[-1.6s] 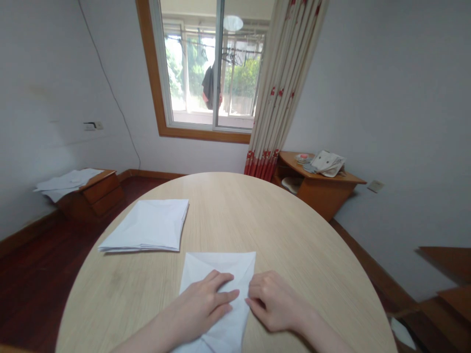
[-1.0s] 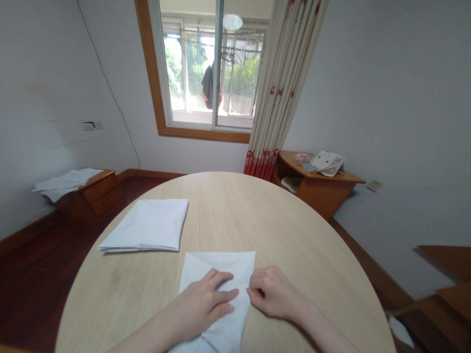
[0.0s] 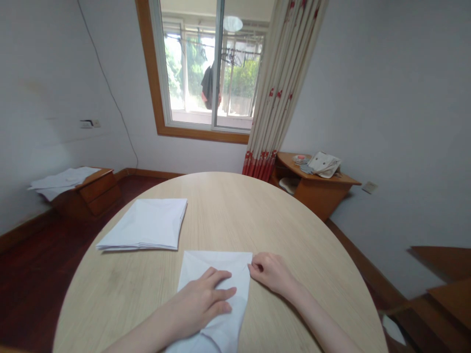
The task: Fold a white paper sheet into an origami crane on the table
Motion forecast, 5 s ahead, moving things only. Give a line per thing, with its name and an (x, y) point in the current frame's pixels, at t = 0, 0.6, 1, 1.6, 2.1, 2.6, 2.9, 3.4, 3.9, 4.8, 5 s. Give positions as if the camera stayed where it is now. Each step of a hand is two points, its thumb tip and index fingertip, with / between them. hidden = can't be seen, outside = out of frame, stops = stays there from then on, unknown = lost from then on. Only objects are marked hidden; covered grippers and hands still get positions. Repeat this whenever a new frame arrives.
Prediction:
white origami paper sheet: (213, 299) (212, 299) (212, 297) (214, 293) (222, 290) (230, 282) (232, 282) stops
left hand: (230, 306)/(241, 293) (229, 307)/(239, 294) (228, 306)/(240, 293) (224, 292)/(237, 277) (219, 305)/(232, 272) (206, 271)/(217, 251) (202, 270)/(211, 241) (204, 269)/(211, 241) (202, 261)/(210, 237) (201, 262)/(184, 224) (201, 259)/(183, 223)
right hand: (252, 265)/(259, 277) (256, 253)/(261, 266) (253, 252)/(257, 265) (244, 267)/(237, 271) (246, 260)/(250, 278) (253, 268)/(248, 257) (254, 268)/(256, 235) (253, 267)/(259, 230) (256, 263)/(266, 223) (260, 261)/(275, 225) (261, 259)/(276, 226)

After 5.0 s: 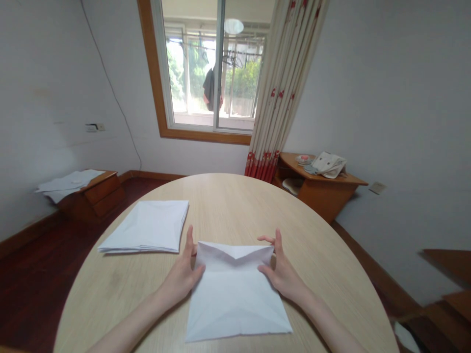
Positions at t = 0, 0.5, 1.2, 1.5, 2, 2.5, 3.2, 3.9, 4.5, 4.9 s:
white origami paper sheet: (235, 290) (234, 289) (236, 297) (233, 302) (232, 294) (230, 284) (230, 280) stops
left hand: (203, 262)/(184, 226) (210, 265)/(214, 247) (198, 256)/(222, 265) (224, 288)/(230, 281) (221, 295)/(231, 281) (226, 291)/(231, 264) (228, 288)/(226, 257) (218, 311)/(224, 259) (207, 306)/(223, 259) (209, 311)/(225, 262)
right hand: (264, 263)/(280, 229) (262, 262)/(257, 248) (278, 267)/(256, 269) (244, 295)/(236, 282) (243, 298)/(230, 275) (236, 290)/(226, 263) (233, 285)/(233, 253) (237, 286)/(237, 251) (243, 320)/(234, 260) (244, 303)/(234, 262)

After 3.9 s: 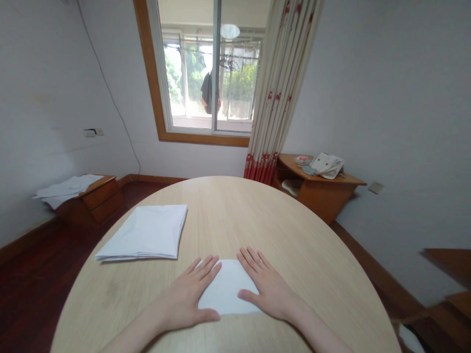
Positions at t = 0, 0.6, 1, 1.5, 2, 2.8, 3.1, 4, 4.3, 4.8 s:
white origami paper sheet: (229, 286) (229, 285) (229, 287) (230, 287) (232, 289) (234, 298) (237, 303) (231, 294) stops
left hand: (218, 319)/(223, 264) (206, 314)/(222, 265) (209, 319)/(225, 267) (211, 319)/(225, 267) (209, 305)/(227, 272) (199, 272)/(210, 254) (197, 268)/(206, 251) (203, 273)/(215, 255) (205, 282)/(224, 267) (207, 283)/(220, 275)
right hand: (237, 292)/(237, 256) (244, 328)/(233, 266) (244, 310)/(234, 267) (246, 293)/(236, 268) (249, 303)/(241, 269) (270, 277)/(253, 260) (270, 270)/(264, 254) (248, 288)/(237, 273) (245, 307)/(234, 270) (251, 287)/(243, 258)

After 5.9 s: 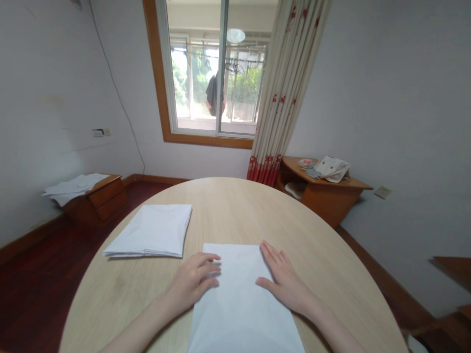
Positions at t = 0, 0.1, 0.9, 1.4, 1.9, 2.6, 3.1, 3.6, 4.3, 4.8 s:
left hand: (215, 278)/(220, 274) (215, 279)/(213, 267) (212, 295)/(214, 249) (211, 285)/(217, 247) (205, 269)/(217, 245) (209, 267)/(202, 233) (192, 278)/(217, 256) (214, 286)/(230, 285) (226, 305)/(234, 278) (229, 304)/(235, 273)
right hand: (257, 277)/(258, 245) (259, 281)/(261, 245) (262, 296)/(264, 244) (265, 287)/(268, 238) (269, 270)/(272, 232) (272, 261)/(271, 236) (284, 272)/(267, 265) (261, 281)/(254, 279) (245, 302)/(233, 274) (239, 300)/(234, 266)

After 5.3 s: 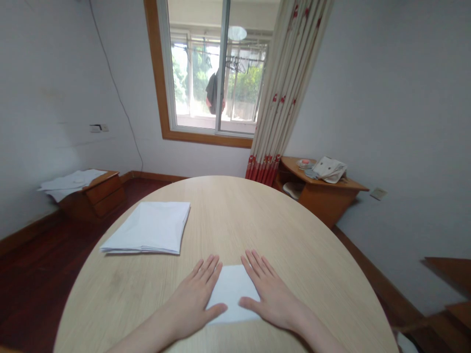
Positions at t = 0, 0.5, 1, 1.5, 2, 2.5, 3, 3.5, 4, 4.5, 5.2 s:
white origami paper sheet: (232, 293) (228, 297) (236, 284) (237, 281) (239, 264) (234, 261) (235, 264) (240, 270) stops
left hand: (224, 305)/(226, 266) (213, 279)/(222, 268) (193, 285)/(220, 276) (210, 275)/(220, 276) (200, 258)/(210, 258) (204, 257)/(201, 234) (207, 261)/(210, 256) (204, 268)/(215, 275) (209, 269)/(219, 261) (218, 290)/(226, 258) (215, 276)/(225, 272)

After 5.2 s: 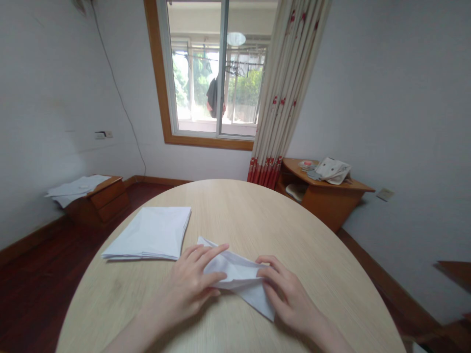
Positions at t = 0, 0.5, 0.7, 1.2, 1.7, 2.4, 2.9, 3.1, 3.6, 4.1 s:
white origami paper sheet: (238, 275) (240, 276) (239, 276) (239, 276) (237, 275) (240, 273) (237, 262) (234, 263) (235, 269) (238, 270)
left hand: (215, 283)/(225, 279) (217, 286)/(227, 291) (219, 286)/(228, 276) (218, 290)/(229, 259) (194, 283)/(231, 257) (205, 269)/(224, 237) (215, 253)/(218, 250) (216, 255)/(221, 251) (223, 267)/(229, 252) (231, 307)/(231, 254)
right hand: (267, 282)/(257, 283) (265, 278)/(256, 283) (266, 280)/(256, 283) (266, 280)/(256, 283) (269, 284)/(255, 280) (268, 270)/(266, 249) (260, 256)/(256, 253) (254, 253)/(247, 252) (252, 274)/(239, 257) (252, 280)/(240, 266)

